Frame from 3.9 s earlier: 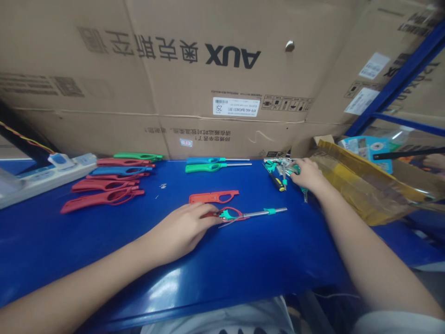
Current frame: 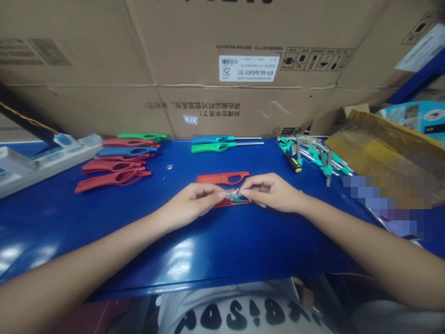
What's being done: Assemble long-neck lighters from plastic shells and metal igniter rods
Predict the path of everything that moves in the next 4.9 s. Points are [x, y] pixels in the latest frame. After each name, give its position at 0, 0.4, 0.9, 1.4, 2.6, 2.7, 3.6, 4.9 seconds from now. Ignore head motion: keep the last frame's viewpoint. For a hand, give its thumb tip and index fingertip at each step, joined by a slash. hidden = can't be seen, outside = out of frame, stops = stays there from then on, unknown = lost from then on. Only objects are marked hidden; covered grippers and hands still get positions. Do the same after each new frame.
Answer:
small clear gas tank: [230, 194] [231, 195] [231, 196] [231, 196] [232, 195] [232, 195] [232, 193] [222, 198]
left hand: [229, 194]/[230, 201] [229, 197]/[234, 200] [229, 197]/[234, 201] [231, 198]/[235, 202] [232, 197]/[238, 199] [232, 197]/[239, 199] [232, 195]/[234, 200] [220, 198]/[219, 197]
right hand: [240, 196]/[241, 197] [241, 197]/[241, 199] [241, 198]/[241, 201] [241, 199]/[240, 201] [239, 194]/[240, 194] [238, 194]/[240, 194] [240, 191]/[240, 192] [242, 180]/[240, 183]

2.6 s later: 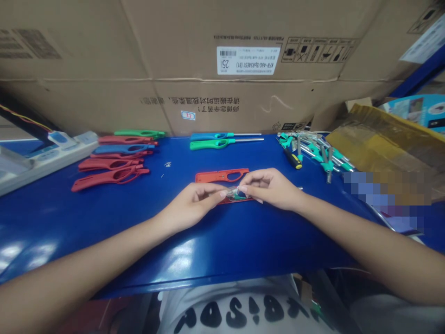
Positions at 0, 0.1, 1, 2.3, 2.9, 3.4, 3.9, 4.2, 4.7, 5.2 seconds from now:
small clear gas tank: [232, 192] [231, 192] [231, 190] [221, 196] [221, 198] stops
left hand: [232, 194]/[238, 196] [232, 194]/[238, 196] [231, 192]/[234, 197] [219, 196]/[218, 195] [217, 202]/[220, 201] stops
right hand: [238, 191]/[240, 191] [238, 191]/[240, 192] [240, 188]/[240, 189] [242, 177]/[240, 180] [244, 177]/[240, 180] [240, 211]/[221, 199] [240, 211]/[223, 201] [241, 212]/[224, 201] [243, 212]/[224, 204] [245, 215]/[226, 204]

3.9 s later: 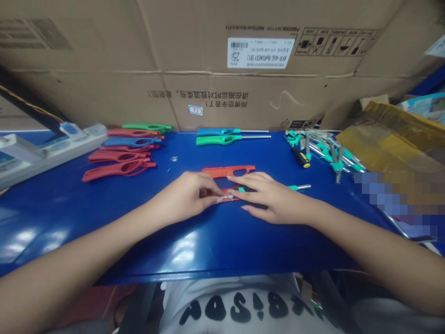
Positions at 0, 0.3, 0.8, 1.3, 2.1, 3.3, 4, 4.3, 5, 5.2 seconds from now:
red lighter body with metal rod: [236, 195] [236, 195] [236, 195] [238, 194] [240, 192] stops
red plastic shell half: [227, 171] [227, 171] [227, 171] [227, 171] [233, 173] [232, 173] [236, 172] [236, 171] [238, 168] [237, 176]
left hand: [221, 199]/[226, 197] [222, 199]/[227, 197] [224, 198]/[226, 198] [224, 197]/[227, 198] [223, 196]/[228, 195] [223, 196]/[230, 195] [229, 205]/[240, 198] [229, 207]/[244, 197] [222, 186]/[238, 173] [220, 185]/[231, 176]
right hand: [246, 208]/[228, 197] [247, 209]/[229, 197] [249, 209]/[230, 200] [251, 211]/[232, 200] [252, 192]/[248, 187] [249, 192]/[248, 193] [261, 181]/[250, 179] [261, 176]/[255, 176] [260, 164]/[260, 162] [256, 173]/[248, 168]

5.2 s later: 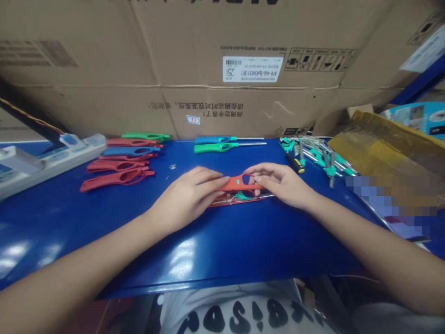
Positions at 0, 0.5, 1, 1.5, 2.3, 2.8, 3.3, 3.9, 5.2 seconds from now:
red lighter body with metal rod: [238, 199] [236, 201] [236, 201] [235, 201] [237, 194] [236, 211] [237, 199] [233, 187] [232, 190]
red plastic shell half: [234, 184] [232, 196] [232, 197] [232, 197] [236, 191] [235, 208] [235, 197] [230, 186] [229, 189]
left hand: [218, 193]/[229, 183] [219, 206]/[226, 197] [220, 206]/[225, 198] [218, 206]/[224, 196] [226, 198]/[225, 196] [233, 217]/[226, 209] [228, 208]/[217, 203] [222, 196]/[216, 190] [226, 194]/[222, 190]
right hand: [252, 180]/[245, 175] [245, 203]/[240, 191] [245, 203]/[240, 191] [245, 204]/[239, 192] [247, 194]/[251, 193] [246, 219]/[238, 206] [252, 203]/[247, 195] [260, 191]/[256, 175] [254, 189]/[251, 185]

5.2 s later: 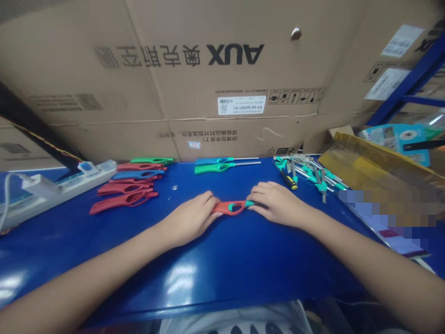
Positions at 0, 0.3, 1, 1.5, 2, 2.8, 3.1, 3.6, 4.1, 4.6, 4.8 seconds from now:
red lighter body with metal rod: [229, 208] [216, 174] [236, 185] [238, 212] [230, 215] [243, 209] stops
red plastic shell half: [227, 207] [214, 173] [231, 184] [235, 211] [228, 213] [239, 209] stops
black and yellow screwdriver: [289, 180] [279, 178] [252, 175] [230, 171] [183, 183] [223, 156] [222, 158] [222, 158] [221, 152] [216, 147] [212, 153]
left hand: [223, 212]/[220, 209] [211, 179]/[208, 178] [225, 191]/[228, 180] [229, 221]/[231, 207] [220, 223]/[234, 205] [223, 207]/[223, 192] [220, 202]/[220, 199] [220, 200]/[219, 198] [214, 190]/[215, 190] [212, 188]/[212, 187] [219, 198]/[217, 197]
right hand: [250, 206]/[248, 203] [260, 189]/[258, 171] [284, 180]/[281, 173] [230, 171]/[229, 167] [185, 180]/[183, 179] [220, 136]/[227, 142] [218, 136]/[227, 144] [218, 136]/[227, 144] [219, 129]/[226, 136] [206, 146]/[210, 122] [204, 161]/[200, 133]

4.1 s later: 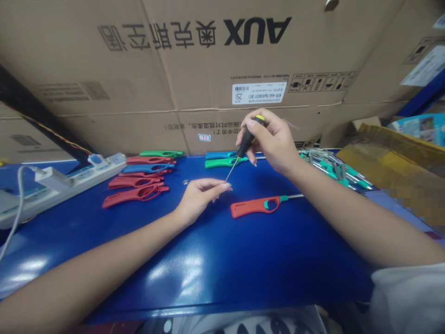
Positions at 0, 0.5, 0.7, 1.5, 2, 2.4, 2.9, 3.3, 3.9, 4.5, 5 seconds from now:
black and yellow screwdriver: [244, 145] [241, 137] [236, 144] [242, 165] [239, 170] [238, 172] [238, 176] [235, 175] [240, 179] [244, 175] [238, 184]
left hand: [230, 186]/[229, 186] [228, 184]/[227, 183] [235, 195]/[233, 193] [239, 219]/[248, 200] [239, 219]/[246, 205] stops
right hand: [244, 117]/[247, 126] [230, 137]/[231, 110] [226, 155]/[222, 122] [233, 172]/[230, 152] [232, 179]/[228, 161] [226, 187]/[224, 167] [235, 169]/[215, 168] [233, 172]/[215, 164] [232, 173]/[220, 160] [226, 181]/[226, 173] [231, 180]/[218, 179]

